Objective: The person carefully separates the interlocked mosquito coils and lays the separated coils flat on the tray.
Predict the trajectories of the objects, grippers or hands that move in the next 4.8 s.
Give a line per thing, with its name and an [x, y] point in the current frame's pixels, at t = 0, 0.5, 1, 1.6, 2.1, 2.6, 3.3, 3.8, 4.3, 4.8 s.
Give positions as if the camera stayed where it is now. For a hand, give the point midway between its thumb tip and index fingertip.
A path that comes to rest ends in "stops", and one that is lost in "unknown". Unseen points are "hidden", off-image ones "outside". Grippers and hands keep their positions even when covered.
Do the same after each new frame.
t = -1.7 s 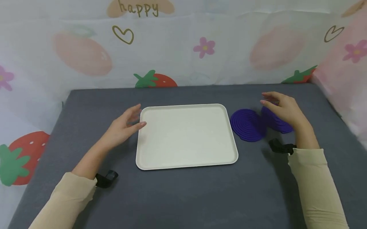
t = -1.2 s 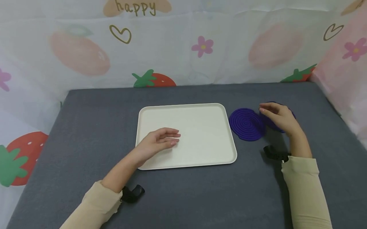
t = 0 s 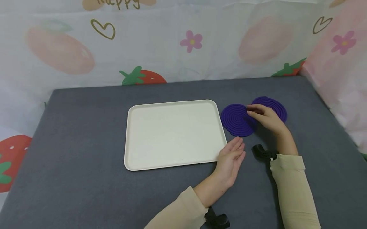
purple spiral mosquito coil: [239, 120] [239, 120] [239, 122] [239, 123] [239, 125] [242, 123] [247, 117] [224, 121] [218, 119] [196, 120]
purple spiral mosquito coil: [239, 120] [239, 120] [239, 122] [239, 123] [239, 125] [242, 123] [247, 117] [224, 121] [218, 119] [196, 120]
right hand: [241, 109] [240, 109] [241, 109] [238, 110] [237, 110] [238, 113] [244, 108] [224, 111] [221, 112] [202, 114]

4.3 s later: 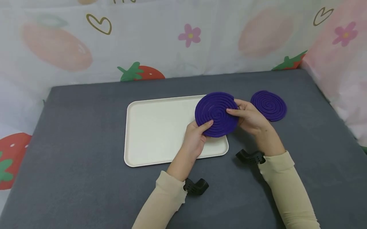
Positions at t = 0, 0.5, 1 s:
purple spiral mosquito coil: [217, 114] [195, 116] [174, 112]
purple spiral mosquito coil: [217, 114] [195, 116] [174, 112]
left hand: [208, 118] [187, 119] [168, 117]
right hand: [220, 107] [201, 109] [181, 108]

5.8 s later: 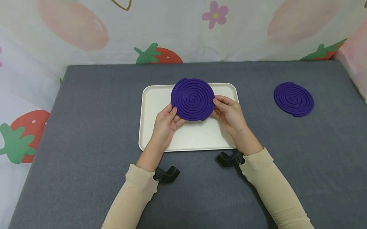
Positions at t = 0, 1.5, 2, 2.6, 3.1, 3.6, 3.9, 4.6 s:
purple spiral mosquito coil: [193, 99] [195, 99] [195, 99] [200, 105] [199, 104] stops
purple spiral mosquito coil: [193, 99] [195, 99] [195, 99] [200, 105] stops
left hand: [177, 104] [179, 105] [178, 105] [182, 109] [180, 107] [180, 106] [183, 108] [185, 109]

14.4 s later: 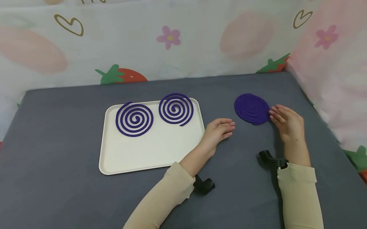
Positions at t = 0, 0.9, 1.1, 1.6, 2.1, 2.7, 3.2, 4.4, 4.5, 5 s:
interlocked pair of purple mosquito coils: [252, 109] [252, 109] [253, 111] [255, 114] [254, 111] [245, 112] [241, 113] [216, 117] [212, 118] [183, 128]
left hand: [226, 122] [229, 111] [229, 112] [228, 113] [226, 111] [232, 113] [229, 114] [208, 121] [205, 122] [181, 130]
right hand: [268, 106] [267, 109] [264, 111] [261, 112] [261, 110] [249, 111] [243, 114] [221, 120] [217, 121] [192, 128]

